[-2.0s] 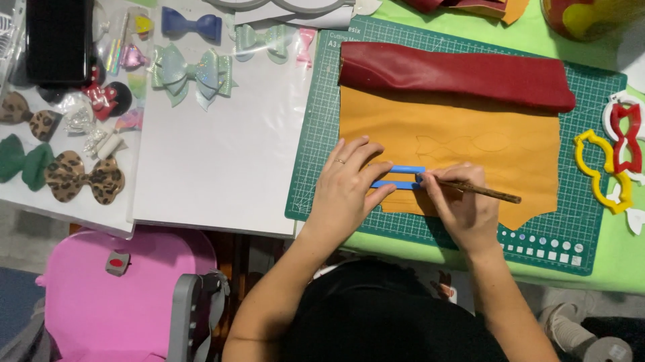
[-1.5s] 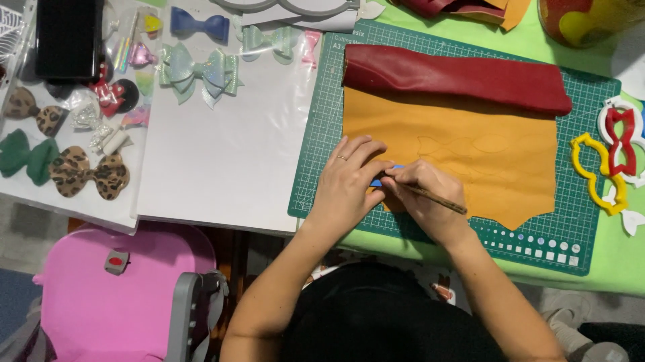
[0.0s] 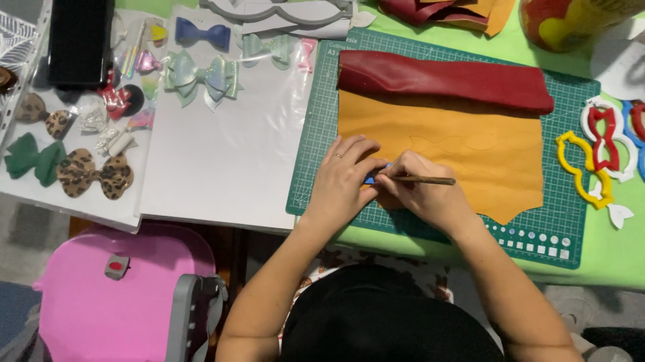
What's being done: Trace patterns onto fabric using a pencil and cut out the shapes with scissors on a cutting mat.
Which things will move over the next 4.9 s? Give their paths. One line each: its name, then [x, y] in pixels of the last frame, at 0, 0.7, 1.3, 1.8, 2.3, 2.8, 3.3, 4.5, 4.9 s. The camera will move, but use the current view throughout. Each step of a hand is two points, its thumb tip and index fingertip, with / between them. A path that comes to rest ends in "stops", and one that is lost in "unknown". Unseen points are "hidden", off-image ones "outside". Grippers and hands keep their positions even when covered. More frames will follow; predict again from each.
blue rectangular template: [375, 178] [429, 258] outside outside stops
brown pencil: [415, 180] [472, 276] outside outside outside outside outside hidden hidden
mustard and red faux leather sheet: [443, 133] [443, 133] [443, 133] [448, 131] [441, 162] [425, 155] [412, 146] [403, 136] [407, 140]
purple-handled scissors: hidden hidden hidden hidden [528, 121] [524, 101] [547, 298] [457, 269] [461, 264]
left hand: [378, 185]/[384, 164] [406, 286]/[406, 244] [425, 219]/[432, 200] [421, 195]/[426, 198] [361, 203]/[366, 201] [429, 268]/[436, 256] [421, 271]/[430, 244] [428, 221]/[445, 216] [424, 229]/[423, 219]
right hand: [384, 178]/[394, 177] [421, 266]/[424, 240] [624, 189]/outside outside unknown

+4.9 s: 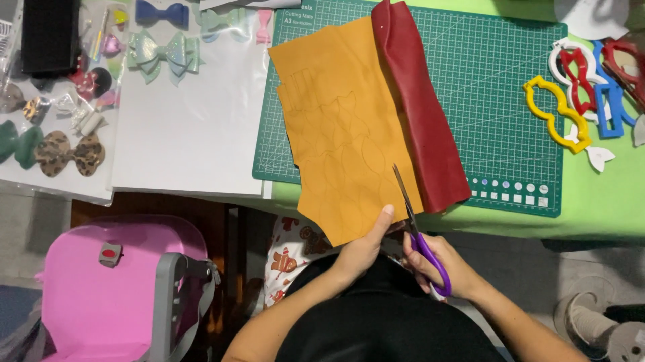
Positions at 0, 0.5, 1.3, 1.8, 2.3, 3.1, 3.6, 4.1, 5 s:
mustard and red faux leather sheet: [363, 123] [365, 132] [376, 137] [386, 139] [397, 139] [387, 148] [394, 141] [412, 133] [420, 134]
purple-handled scissors: [418, 236] [417, 237] [423, 230] [439, 225] [448, 218] [440, 216] [448, 228] [450, 220] [437, 201]
left hand: [387, 207]/[391, 200] [389, 219]/[386, 200] [399, 232]/[395, 208] [409, 233]/[412, 213] [427, 238]/[444, 223] [418, 277]/[434, 240] [371, 167]/[363, 147] [396, 156]/[388, 130] [396, 164]/[389, 136]
right hand: [405, 255]/[411, 262] [410, 255]/[416, 266] [413, 246]/[421, 272] [444, 235]/[451, 286] [439, 237]/[447, 261] [437, 240]/[454, 254] [435, 256]/[451, 263] [435, 249]/[448, 254] [416, 224]/[435, 235]

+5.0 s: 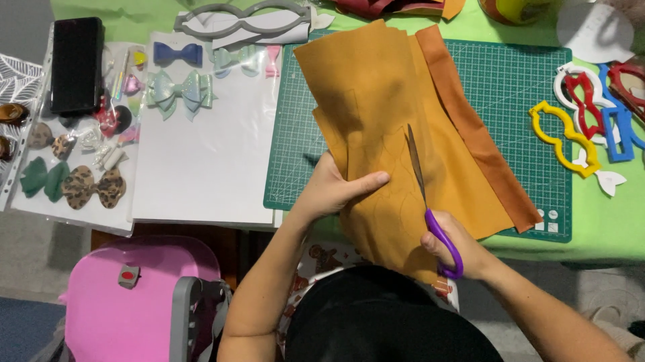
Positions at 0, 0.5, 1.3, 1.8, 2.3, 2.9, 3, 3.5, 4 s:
mustard and red faux leather sheet: [408, 146] [409, 142] [395, 148] [392, 143] [383, 141] [356, 146] [351, 145] [341, 140] [335, 148]
purple-handled scissors: [429, 209] [417, 198] [416, 193] [416, 187] [431, 190] [408, 182] [409, 178] [405, 176] [419, 187]
left hand: [387, 175]/[381, 147] [387, 181]/[382, 158] [372, 172]/[366, 154] [353, 147]/[338, 118] [324, 128]/[336, 98] [322, 161]/[336, 90] [313, 154]/[322, 87] [305, 160]/[318, 92] [309, 171]/[330, 102]
right hand: [412, 231]/[432, 242] [395, 224]/[417, 236] [398, 214]/[419, 226] [399, 210]/[405, 230] [435, 230]/[432, 226] [425, 223]/[418, 219] [431, 215]/[417, 213] [417, 212]/[422, 209] [422, 229]/[441, 213]

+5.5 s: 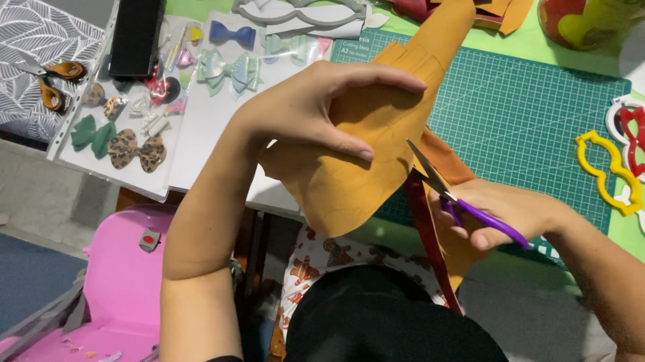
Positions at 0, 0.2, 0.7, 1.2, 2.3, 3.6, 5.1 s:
mustard and red faux leather sheet: [398, 151] [392, 151] [391, 139] [387, 151] [393, 160] [403, 169] [418, 166]
purple-handled scissors: [453, 199] [434, 191] [435, 173] [451, 187] [447, 183] [431, 193] [425, 187]
left hand: [373, 159]/[417, 88] [374, 159]/[414, 84] [350, 152]/[381, 73] [361, 164]/[403, 89] [374, 162]/[415, 96] [394, 131]/[398, 136] [425, 100]/[418, 118]
right hand: [475, 242]/[463, 233] [454, 231]/[442, 227] [453, 218]/[442, 207] [448, 231]/[460, 213] [446, 229]/[452, 210] [405, 224]/[423, 231] [391, 212]/[395, 215]

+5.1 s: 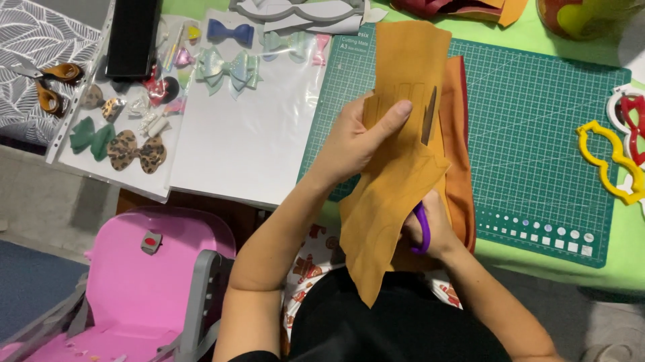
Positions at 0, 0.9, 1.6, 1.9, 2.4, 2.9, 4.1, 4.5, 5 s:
mustard and red faux leather sheet: [413, 166] [415, 167] [410, 167] [406, 168] [408, 184] [408, 197] [411, 202] [414, 213] [417, 223]
purple-handled scissors: [422, 186] [427, 170] [422, 166] [425, 169] [458, 179] [467, 165] [485, 172] [476, 170] [468, 169]
left hand: [419, 98]/[412, 117] [422, 118]/[415, 140] [405, 113]/[380, 72] [417, 113]/[422, 60] [419, 132]/[449, 58] [412, 134]/[457, 60] [415, 142]/[456, 94] [417, 154]/[458, 101] [420, 168]/[466, 109]
right hand: [388, 212]/[393, 215] [398, 199]/[395, 219] [401, 195]/[402, 206] [405, 198]/[401, 212] [460, 230]/[444, 222] [466, 216]/[472, 199] [480, 226]/[494, 206] [467, 222]/[486, 205] [461, 225]/[477, 206]

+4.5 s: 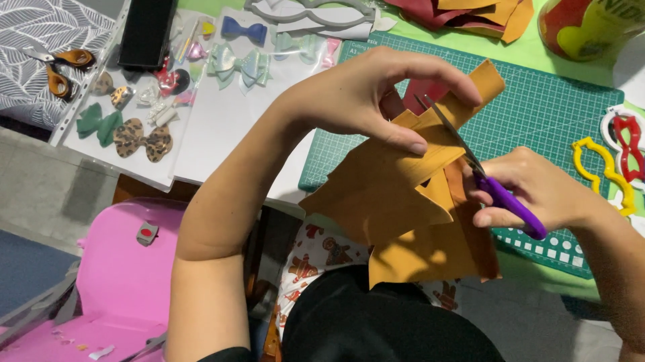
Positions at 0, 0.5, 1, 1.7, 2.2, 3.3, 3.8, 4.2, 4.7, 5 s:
mustard and red faux leather sheet: [428, 206] [430, 216] [438, 229] [445, 189] [445, 189] [464, 138] [472, 137] [449, 147] [493, 123] [494, 133]
mustard leather piece with traced patterns: hidden hidden [392, 190] [390, 107] outside stops
purple-handled scissors: [482, 175] [475, 173] [468, 163] [524, 163] [527, 150] [575, 132] [622, 232] [605, 223] [633, 254] [633, 254]
left hand: [433, 151]/[475, 103] [434, 165]/[480, 112] [440, 165]/[491, 120] [477, 7]/outside unknown
right hand: [472, 223]/[489, 209] [467, 224]/[482, 209] [467, 211]/[471, 197] [539, 190]/[544, 157] [509, 223]/[513, 202] [565, 145]/[576, 151] [616, 241]/[631, 242] [585, 228]/[611, 221] [538, 151]/[556, 146] [534, 191]/[543, 185]

